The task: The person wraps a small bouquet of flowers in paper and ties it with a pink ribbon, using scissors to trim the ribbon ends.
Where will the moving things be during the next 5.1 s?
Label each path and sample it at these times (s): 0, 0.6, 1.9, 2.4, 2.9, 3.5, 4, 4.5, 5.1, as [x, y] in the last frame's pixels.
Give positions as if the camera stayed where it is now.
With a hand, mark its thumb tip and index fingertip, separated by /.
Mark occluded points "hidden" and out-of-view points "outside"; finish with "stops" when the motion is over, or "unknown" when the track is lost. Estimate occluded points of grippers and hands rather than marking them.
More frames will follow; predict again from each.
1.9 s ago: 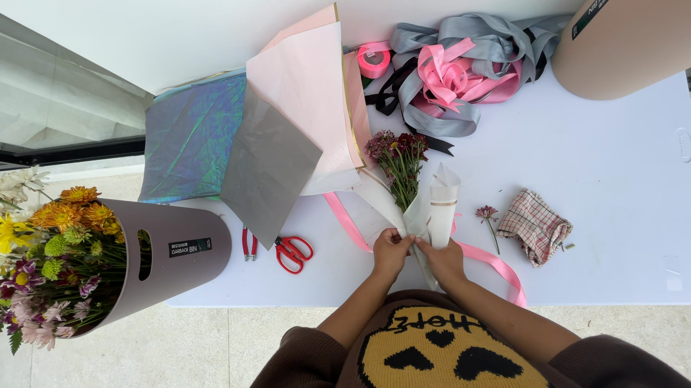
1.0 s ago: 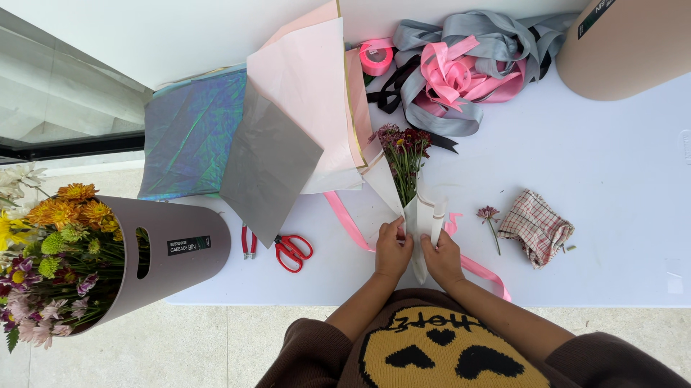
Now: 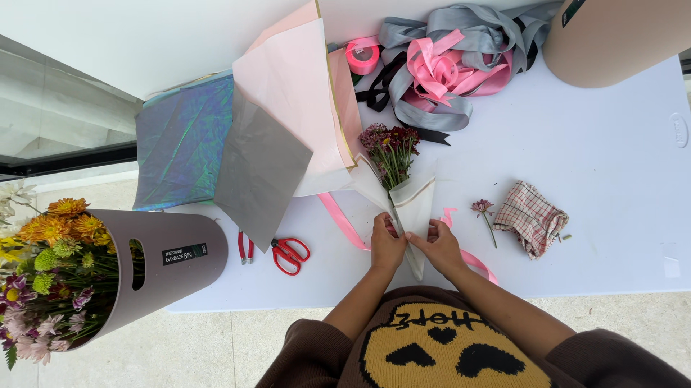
length of pink satin ribbon: [447, 220] [447, 220] [447, 220] [431, 225] [421, 242] [342, 221] stops
left hand: [409, 232]/[389, 217] [410, 233]/[394, 217] [404, 227]/[397, 223] [402, 228]/[396, 224] [403, 230]/[397, 224] [398, 223]/[383, 216] [404, 216]/[395, 202] [351, 156]/[352, 161] [340, 150]/[337, 147]
right hand: [404, 232]/[428, 223] [412, 230]/[417, 231] [416, 239]/[423, 237] [447, 227]/[450, 225] [441, 229]/[436, 224] [408, 236]/[400, 224] [416, 226]/[421, 217] [413, 227]/[420, 218] [406, 227]/[412, 219]

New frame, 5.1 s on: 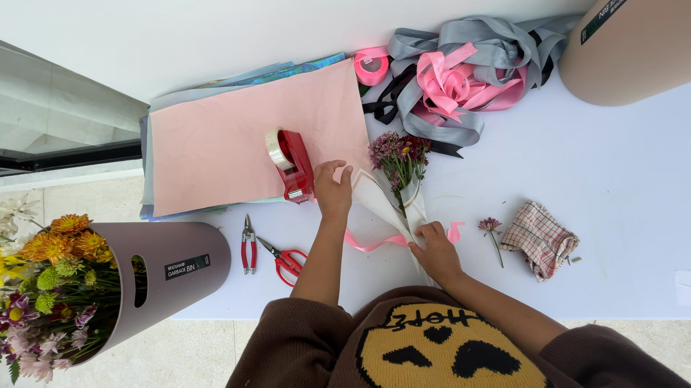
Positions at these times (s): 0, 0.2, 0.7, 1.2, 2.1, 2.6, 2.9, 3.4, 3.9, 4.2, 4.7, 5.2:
small flower bouquet in white paper: [403, 199] [403, 198] [402, 206] [397, 203] [391, 194] [393, 189] [401, 184] [402, 189] [406, 190] [415, 187] [412, 188] [400, 185]
left hand: [346, 167]/[344, 163] [391, 219]/[365, 216] [419, 239]/[395, 235] [401, 237]/[392, 233] [397, 235]/[390, 226] [401, 235]/[392, 220] [414, 239]/[406, 225] [411, 238]/[405, 227] [413, 238]/[408, 228] [419, 239]/[414, 231] [419, 240]/[414, 233] [407, 232]/[400, 230]
right hand: [411, 246]/[418, 237] [410, 244]/[427, 227] [423, 237]/[422, 236] [435, 230]/[436, 228] [434, 224]/[426, 217] [437, 223]/[433, 220] [435, 224]/[433, 220] [438, 225]/[436, 225] [442, 222]/[438, 229] [447, 214]/[440, 235] [438, 217]/[438, 231] [428, 253]/[429, 219]

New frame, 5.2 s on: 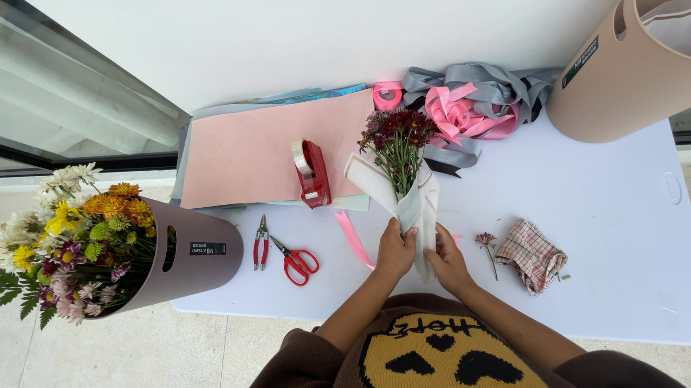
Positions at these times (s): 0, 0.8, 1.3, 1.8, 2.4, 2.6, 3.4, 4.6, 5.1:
small flower bouquet in white paper: [406, 189] [421, 192] [432, 193] [417, 192] [407, 197] [413, 208] stops
length of pink satin ribbon: [354, 240] [354, 240] [354, 240] [354, 240] [354, 240] [354, 240] [354, 240] [434, 242] [444, 238]
left hand: [410, 229]/[404, 229] [420, 237]/[415, 231] [425, 246]/[418, 241] [416, 238]/[410, 234] [410, 235]/[403, 228] [415, 238]/[405, 229] [416, 253]/[405, 241] [423, 249]/[410, 249] [418, 247]/[408, 245]
right hand: [428, 250]/[430, 220] [433, 209]/[439, 209] [444, 205]/[448, 205] [435, 232]/[436, 229] [421, 249]/[422, 241] [416, 256]/[423, 251] [412, 271]/[431, 249] [438, 254]/[440, 243] [445, 242]/[448, 236]

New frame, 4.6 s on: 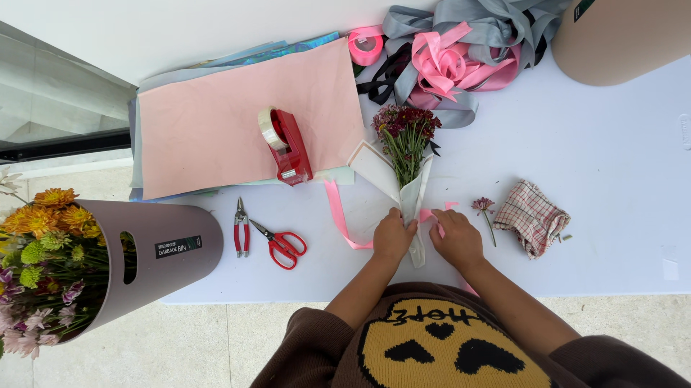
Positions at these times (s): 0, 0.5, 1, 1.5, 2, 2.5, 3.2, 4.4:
small flower bouquet in white paper: [407, 179] [406, 178] [406, 179] [404, 178] [401, 179] [402, 177] [400, 166] [402, 159]
length of pink satin ribbon: [428, 214] [438, 210] [444, 201] [444, 202] [439, 203] [441, 208] [442, 192] [449, 190]
left hand: [416, 222]/[401, 222] [410, 219]/[399, 218] [410, 219]/[400, 217] [403, 221]/[401, 229] [390, 236]/[384, 234] [395, 222]/[394, 227] [424, 195]/[426, 201] [422, 207]/[433, 209]
right hand: [432, 226]/[434, 213] [440, 213]/[442, 206] [450, 203]/[453, 197] [407, 237]/[416, 230] [410, 229]/[413, 229] [413, 230]/[414, 227] stops

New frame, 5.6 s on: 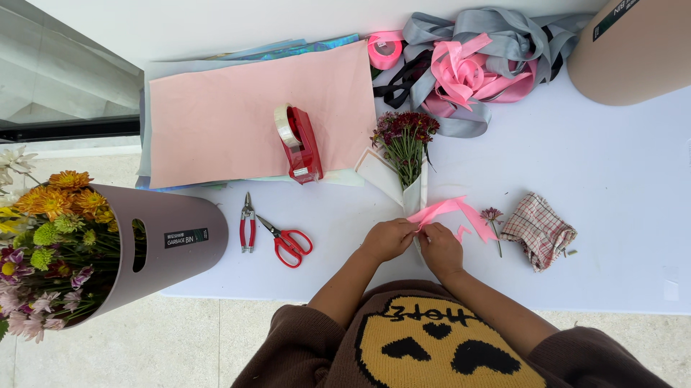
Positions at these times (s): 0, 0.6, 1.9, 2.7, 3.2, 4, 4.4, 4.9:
length of pink satin ribbon: [431, 213] [435, 212] [430, 216] [417, 214] [414, 214] [408, 216] [398, 221] [404, 230]
left hand: [412, 234]/[418, 229] [412, 225]/[425, 217] [417, 221]/[420, 218] [397, 223]/[396, 219] [397, 224]/[395, 223] [401, 226]/[399, 224] [379, 229]/[374, 232] [369, 219]/[357, 221]
right hand: [422, 235]/[423, 236] [422, 232]/[423, 230] [436, 238]/[434, 229] [431, 216]/[434, 220] [430, 218]/[431, 222] [410, 212]/[410, 220] [406, 219]/[404, 223] [413, 216]/[410, 220]

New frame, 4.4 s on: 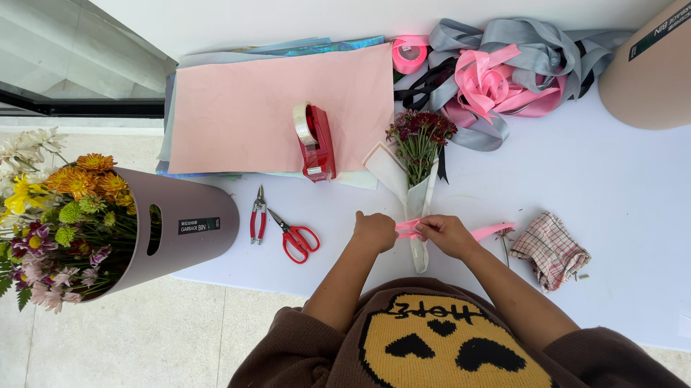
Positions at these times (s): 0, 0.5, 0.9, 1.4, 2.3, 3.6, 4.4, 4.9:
length of pink satin ribbon: [410, 228] [416, 238] [421, 232] [426, 221] [425, 222] [429, 234] [417, 237] [421, 242]
left hand: [391, 234]/[385, 237] [381, 224]/[369, 224] [408, 239]/[400, 238] [431, 214]/[438, 208] [418, 233]/[418, 226] [422, 230]/[424, 229] [397, 229]/[396, 228] [397, 234]/[397, 228]
right hand: [419, 227]/[416, 231] [426, 225]/[423, 228] [426, 229]/[419, 221] [420, 239]/[415, 232] [425, 226]/[426, 238] [436, 238]/[431, 240] [440, 240]/[441, 242] [442, 251]/[440, 242]

